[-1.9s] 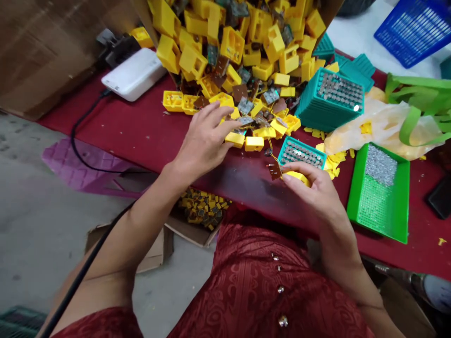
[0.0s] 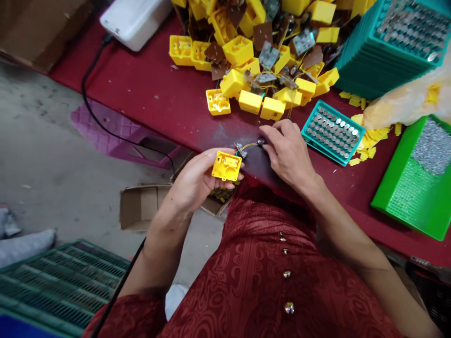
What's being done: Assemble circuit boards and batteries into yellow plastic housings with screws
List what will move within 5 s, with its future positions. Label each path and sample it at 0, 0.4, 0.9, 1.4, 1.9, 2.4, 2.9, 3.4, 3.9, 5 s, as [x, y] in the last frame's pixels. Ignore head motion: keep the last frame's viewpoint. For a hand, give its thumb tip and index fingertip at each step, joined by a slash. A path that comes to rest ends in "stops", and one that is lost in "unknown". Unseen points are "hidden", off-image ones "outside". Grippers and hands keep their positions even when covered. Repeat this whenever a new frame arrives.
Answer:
yellow plastic housing: [227, 166] [257, 172] [308, 178] [307, 182] [312, 182] [316, 185] [309, 180] [305, 182] [298, 180] [314, 185]
small circuit board with wired buzzer: [240, 151] [265, 153] [317, 169] [316, 169] [320, 165] [328, 167] [328, 165] [338, 171] [300, 195] [316, 201]
left hand: [226, 149]/[235, 154] [256, 160]/[264, 162] [326, 170]/[310, 170] [320, 166]/[311, 177] [315, 170]/[315, 173] [327, 178]/[321, 174] [333, 191]/[316, 169] [328, 191]/[315, 174] [308, 182]/[308, 171] [323, 190]/[327, 172]
right hand: [269, 140]/[259, 135] [294, 152]/[284, 149] [333, 178]/[328, 175] [328, 180]/[322, 182] [334, 181]/[329, 178] [317, 192]/[314, 191] [348, 192]/[349, 179] [340, 176]/[338, 178] [311, 202]/[299, 205] [327, 207]/[319, 209]

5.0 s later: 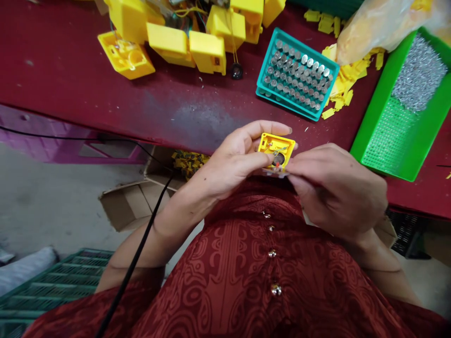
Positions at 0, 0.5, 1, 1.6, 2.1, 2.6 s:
yellow plastic housing: [276, 152] [278, 152] [277, 150] [275, 150] [292, 142] [312, 151]
small circuit board with wired buzzer: [276, 171] [282, 155] [278, 154] [275, 150] [292, 142] [312, 152]
left hand: [284, 157]/[290, 133] [289, 168]/[291, 135] [291, 168]/[289, 130] [288, 149]/[284, 127] [307, 142]/[301, 118] [327, 153]/[316, 131]
right hand: [289, 176]/[279, 181] [296, 151]/[283, 154] [287, 153]/[277, 158] [292, 148]/[283, 150] unknown

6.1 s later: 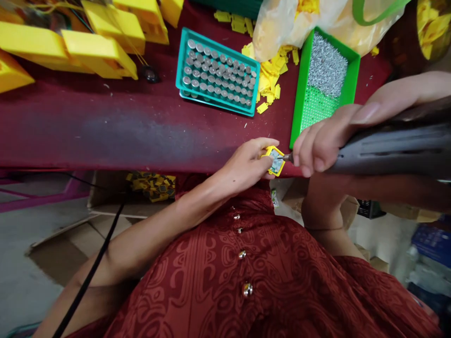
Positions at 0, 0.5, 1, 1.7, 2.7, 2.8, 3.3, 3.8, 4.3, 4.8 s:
yellow plastic housing: [275, 161] [277, 153] [217, 139] [194, 132] [205, 127] [204, 126] [210, 126] [187, 131] [201, 130] [210, 132]
small circuit board with wired buzzer: [276, 161] [277, 153] [214, 138] hidden hidden hidden hidden hidden hidden hidden
gray electric screwdriver: [391, 150] [446, 164] [364, 158] stops
silver button battery: hidden hidden hidden [248, 100] [199, 116] [199, 117] [203, 118] [179, 124] [198, 126] [206, 129]
silver button battery: hidden hidden hidden hidden hidden hidden hidden [243, 98] [202, 125] [211, 130]
left hand: [279, 160]/[284, 148] [272, 154]/[283, 138] [218, 131]/[222, 121] [199, 119]/[214, 116] [194, 107]/[211, 112] [198, 105]/[214, 111] [194, 106]/[214, 108] [190, 125]/[188, 113] [210, 132]/[206, 114] [216, 135]/[214, 117]

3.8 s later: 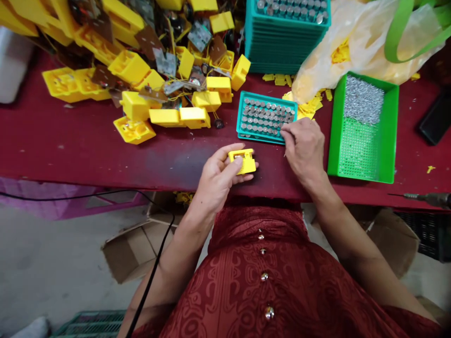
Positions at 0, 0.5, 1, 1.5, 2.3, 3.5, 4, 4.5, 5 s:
yellow plastic housing: [242, 161] [254, 160] [259, 161] [267, 164] [263, 156] [267, 162] [267, 162] [268, 162] [271, 165]
small yellow battery cover: hidden hidden hidden hidden hidden [296, 152] [274, 162] stops
silver button battery: [237, 156] [251, 157] [256, 159] [262, 159] [257, 151] [263, 158] [264, 158] hidden hidden
silver button battery: [283, 131] [255, 157] [259, 159] [266, 159] [261, 151] [267, 158] [267, 157] hidden hidden
left hand: [247, 158]/[243, 147] [261, 163]/[256, 147] [265, 165]/[262, 149] [272, 162]/[271, 152] [268, 154]/[266, 142] [273, 163]/[268, 148] [275, 166]/[267, 146] [272, 168]/[271, 145] [276, 157]/[273, 152]
right hand: [282, 132]/[279, 133] [256, 156]/[255, 158] [259, 159]/[274, 156] [306, 142]/[308, 150] [310, 124]/[305, 105] [296, 153]/[298, 157] [278, 156]/[279, 156] [275, 159]/[276, 159] [274, 159]/[281, 160]

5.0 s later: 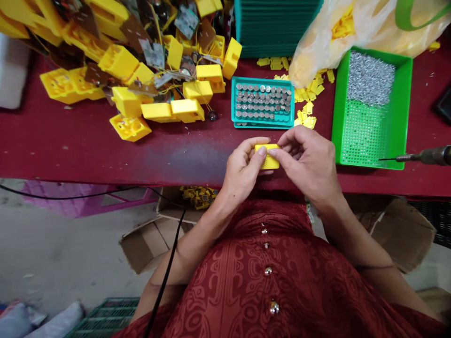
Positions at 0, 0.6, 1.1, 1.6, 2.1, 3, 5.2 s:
yellow plastic housing: [267, 156] [273, 162] [280, 153] [300, 162] [306, 161] [304, 160] [311, 171]
gray electric screwdriver: [434, 156] [434, 156] [434, 156] hidden outside outside hidden
small yellow battery cover: [268, 151] [273, 158] [280, 149] [300, 158] [306, 157] [304, 156] [312, 166]
left hand: [271, 146]/[269, 142] [279, 167]/[276, 150] [293, 156]/[280, 139] [316, 166]/[299, 149] [321, 165]/[305, 148] [322, 165]/[303, 148] [321, 173]/[315, 162]
right hand: [270, 148]/[277, 150] [271, 162]/[277, 157] unknown

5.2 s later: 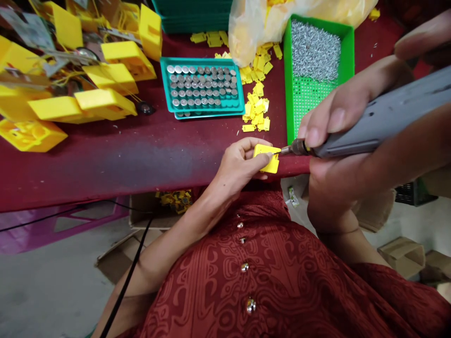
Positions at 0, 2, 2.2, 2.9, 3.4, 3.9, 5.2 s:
yellow plastic housing: [106, 103] [106, 103] [106, 103] [150, 125] [194, 134] [182, 137] [180, 166]
small circuit board with wired buzzer: hidden hidden hidden [173, 165] [203, 162] [206, 146] [193, 150]
left hand: [274, 159]/[270, 148] [51, 126]/[69, 120] [75, 67]/[75, 34] [108, 133]/[110, 101] [193, 141]/[208, 124] [185, 136]/[187, 133] [176, 144]/[191, 154]

